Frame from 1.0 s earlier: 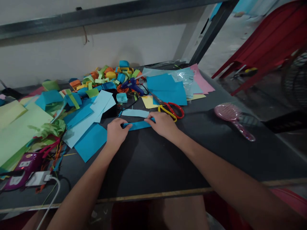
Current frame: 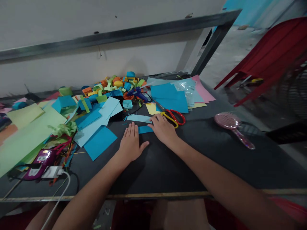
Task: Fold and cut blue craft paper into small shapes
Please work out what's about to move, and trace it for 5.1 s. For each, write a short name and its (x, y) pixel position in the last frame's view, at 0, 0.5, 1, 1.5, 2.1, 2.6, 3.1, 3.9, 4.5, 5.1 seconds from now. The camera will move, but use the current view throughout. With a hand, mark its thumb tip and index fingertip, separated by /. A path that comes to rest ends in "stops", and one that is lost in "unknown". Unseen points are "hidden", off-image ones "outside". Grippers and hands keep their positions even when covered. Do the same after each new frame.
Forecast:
creased blue craft paper: (143, 130) (141, 129) (140, 130) (142, 129) (142, 127) (142, 122) (140, 123) (139, 121) (139, 122) (141, 124)
left hand: (148, 141)/(137, 125) (146, 141)/(136, 126) (144, 142)/(134, 126) (144, 137)/(130, 123) (139, 132)/(139, 127) (141, 123)/(139, 125) (140, 118)/(144, 119) (143, 121)/(144, 123) (137, 115)/(138, 121) (143, 121)/(143, 121)
right hand: (149, 124)/(150, 122) (141, 132)/(136, 124) (141, 142)/(138, 129) (152, 141)/(151, 125) (150, 125)/(149, 126) (148, 123)/(147, 127) (145, 131)/(149, 134) stops

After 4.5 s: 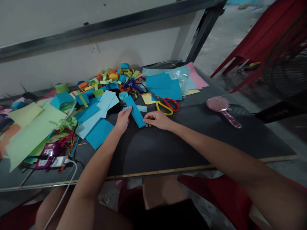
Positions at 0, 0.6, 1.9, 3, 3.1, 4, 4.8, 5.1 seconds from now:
creased blue craft paper: (135, 112) (137, 114) (145, 115) (142, 120) (140, 120) (142, 120) (141, 119) (139, 117)
left hand: (132, 105)/(134, 112) (138, 110)/(138, 111) (145, 126)/(139, 129) (145, 119)/(145, 126) (144, 118)/(145, 125) (145, 120)/(144, 125) (144, 117)/(145, 123) (142, 115)/(143, 121)
right hand: (143, 121)/(144, 124) (143, 120)/(144, 124) (147, 114)/(154, 121) (152, 109)/(150, 110) (158, 106)/(155, 98) unknown

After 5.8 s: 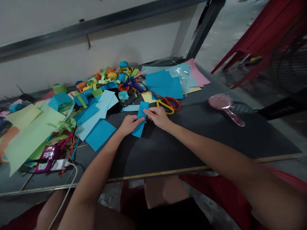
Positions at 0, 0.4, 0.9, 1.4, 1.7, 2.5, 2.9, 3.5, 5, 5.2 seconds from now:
creased blue craft paper: (141, 119) (140, 123) (138, 116) (136, 113) (134, 111) (128, 109) (129, 105) (141, 107) (136, 101) (135, 104)
left hand: (144, 118)/(144, 122) (147, 125)/(144, 129) (142, 115)/(143, 121) (139, 112)/(143, 115) (135, 109)/(140, 111) (140, 116)/(139, 110) (136, 111)/(137, 108) (134, 108)/(136, 114) (121, 105)/(117, 118) (127, 107)/(124, 111)
right hand: (143, 110)/(150, 119) (148, 106)/(151, 119) (146, 108)/(146, 115) (138, 122)/(146, 130) (139, 127)/(142, 130) (141, 116)/(140, 113) (144, 110)/(143, 115) (144, 110)/(150, 116) (145, 107)/(150, 112) (144, 108)/(148, 112)

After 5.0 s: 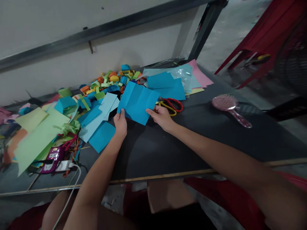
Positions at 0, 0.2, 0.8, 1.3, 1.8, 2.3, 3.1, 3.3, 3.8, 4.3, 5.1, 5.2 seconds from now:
creased blue craft paper: (138, 103) (137, 106) (134, 105) (137, 107) (138, 110) (143, 117) (141, 116) (142, 116) (142, 115) stops
left hand: (124, 107)/(119, 119) (129, 109)/(126, 113) (129, 109)/(122, 120) (128, 109)/(127, 110) (130, 110)/(128, 115) (138, 123)/(139, 123) (142, 125)/(140, 120) (142, 126)/(140, 116) (142, 130)/(142, 114) (141, 129)/(143, 121) stops
right hand: (147, 109)/(152, 113) (146, 109)/(150, 114) (147, 121)/(139, 120) (144, 125)/(142, 127) (145, 126)/(142, 127) (147, 124)/(148, 126) (145, 119)/(149, 121) (146, 119)/(149, 121) (146, 119)/(149, 121) (146, 117)/(148, 113) (155, 120)/(153, 105) (158, 116)/(149, 106)

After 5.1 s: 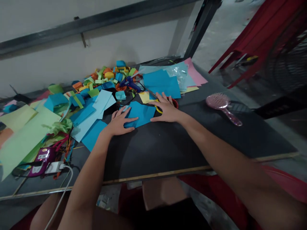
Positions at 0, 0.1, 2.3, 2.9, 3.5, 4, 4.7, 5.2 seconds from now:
creased blue craft paper: (140, 114) (139, 113) (133, 101) (141, 102) (142, 101) (139, 98) stops
left hand: (136, 129)/(138, 119) (134, 129)/(136, 119) (119, 106)/(131, 107) (136, 111)/(131, 105) (136, 111)/(131, 107) (136, 109)/(132, 108) (138, 113)/(133, 120) (140, 114)/(137, 116)
right hand: (151, 119)/(148, 104) (153, 115)/(145, 105) (142, 112)/(143, 110) (142, 113)/(144, 109) (143, 113)/(144, 108) (142, 112)/(143, 116) (143, 110)/(147, 114) (140, 115)/(143, 117)

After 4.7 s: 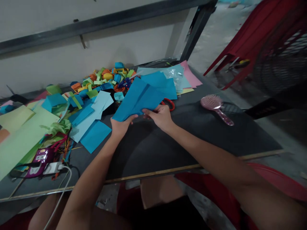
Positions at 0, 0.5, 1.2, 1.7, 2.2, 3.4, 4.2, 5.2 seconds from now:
creased blue craft paper: (139, 99) (139, 99) (136, 96) (136, 95) (134, 100) (134, 113) (137, 117) (138, 118)
left hand: (137, 114)/(132, 121) (138, 114)/(135, 117) (137, 113)/(134, 115) (131, 111)/(130, 116) (126, 109)/(126, 116) (126, 111)/(123, 114) (128, 117)/(119, 102) (136, 129)/(136, 119)
right hand: (141, 110)/(145, 115) (139, 116)/(141, 117) (145, 105)/(146, 113) (145, 105)/(146, 114) (144, 107)/(148, 113) (147, 113)/(140, 114) (143, 121)/(136, 113) (149, 126)/(138, 121)

